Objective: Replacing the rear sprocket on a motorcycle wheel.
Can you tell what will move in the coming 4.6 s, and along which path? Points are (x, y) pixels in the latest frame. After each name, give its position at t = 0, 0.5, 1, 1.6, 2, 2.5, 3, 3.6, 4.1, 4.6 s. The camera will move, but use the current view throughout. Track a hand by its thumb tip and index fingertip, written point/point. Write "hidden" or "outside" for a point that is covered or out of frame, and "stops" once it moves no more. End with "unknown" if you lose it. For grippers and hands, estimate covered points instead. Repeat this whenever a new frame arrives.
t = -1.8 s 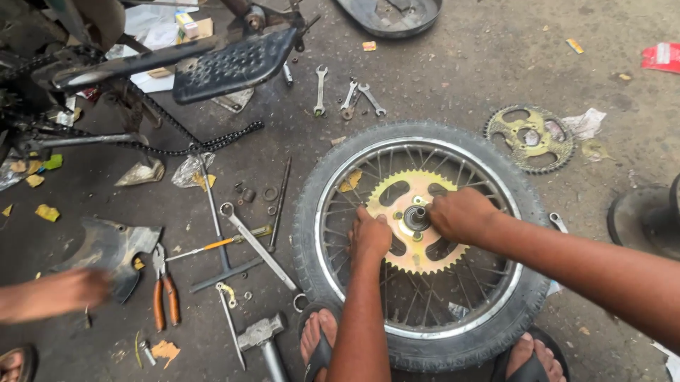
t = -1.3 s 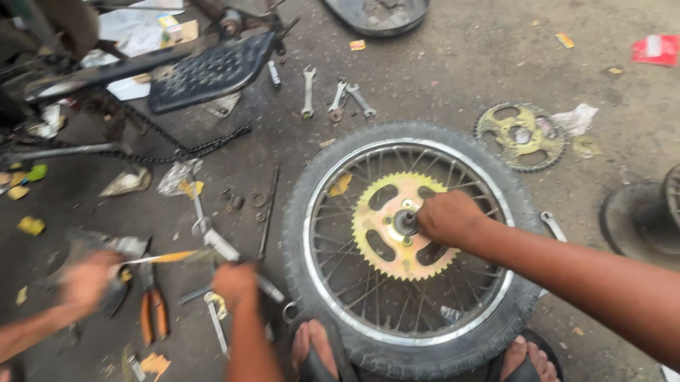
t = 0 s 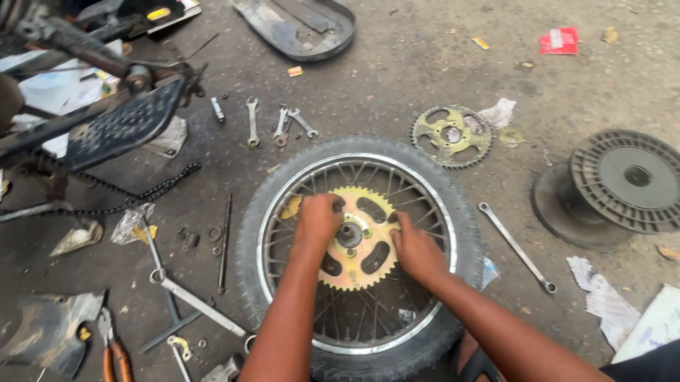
left hand: (338, 213)/(341, 202) (342, 223)/(347, 208) (333, 251)/(300, 223) (362, 283)/(303, 225) stops
right hand: (393, 231)/(398, 215) (390, 234)/(394, 216) (355, 225)/(346, 222) (347, 212)/(347, 206) (345, 216)/(347, 207) (344, 219)/(352, 212) (346, 218)/(350, 211) (344, 221)/(347, 211) (346, 216)/(351, 211) (348, 218)/(352, 209)

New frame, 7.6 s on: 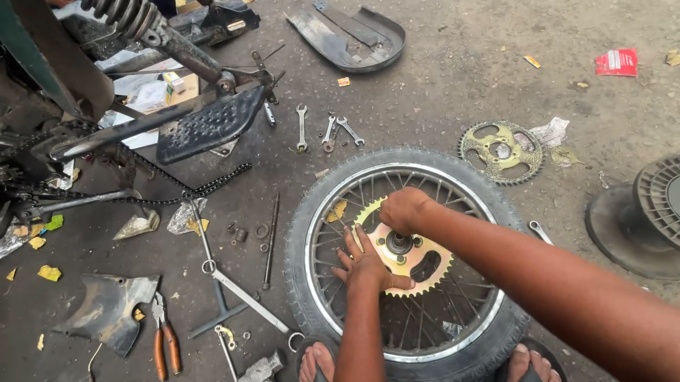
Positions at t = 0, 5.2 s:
left hand: (414, 289)/(353, 227) outside
right hand: (393, 221)/(396, 221) (628, 158)/(597, 146)

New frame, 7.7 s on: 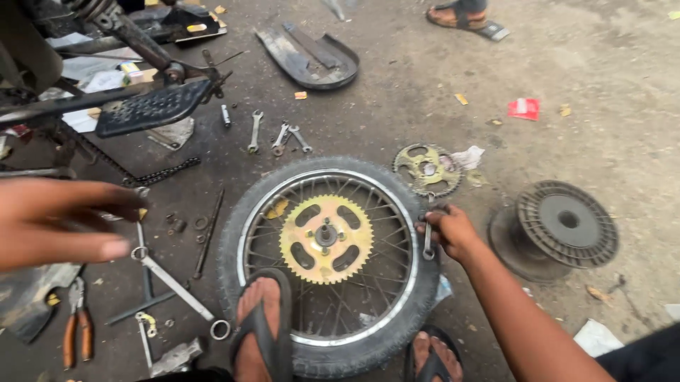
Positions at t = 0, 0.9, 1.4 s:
long silver double-ended ring spanner: (428, 227) (379, 230) (363, 201)
right hand: (431, 221)/(433, 205) (389, 238)/(390, 241) (367, 217)/(368, 216)

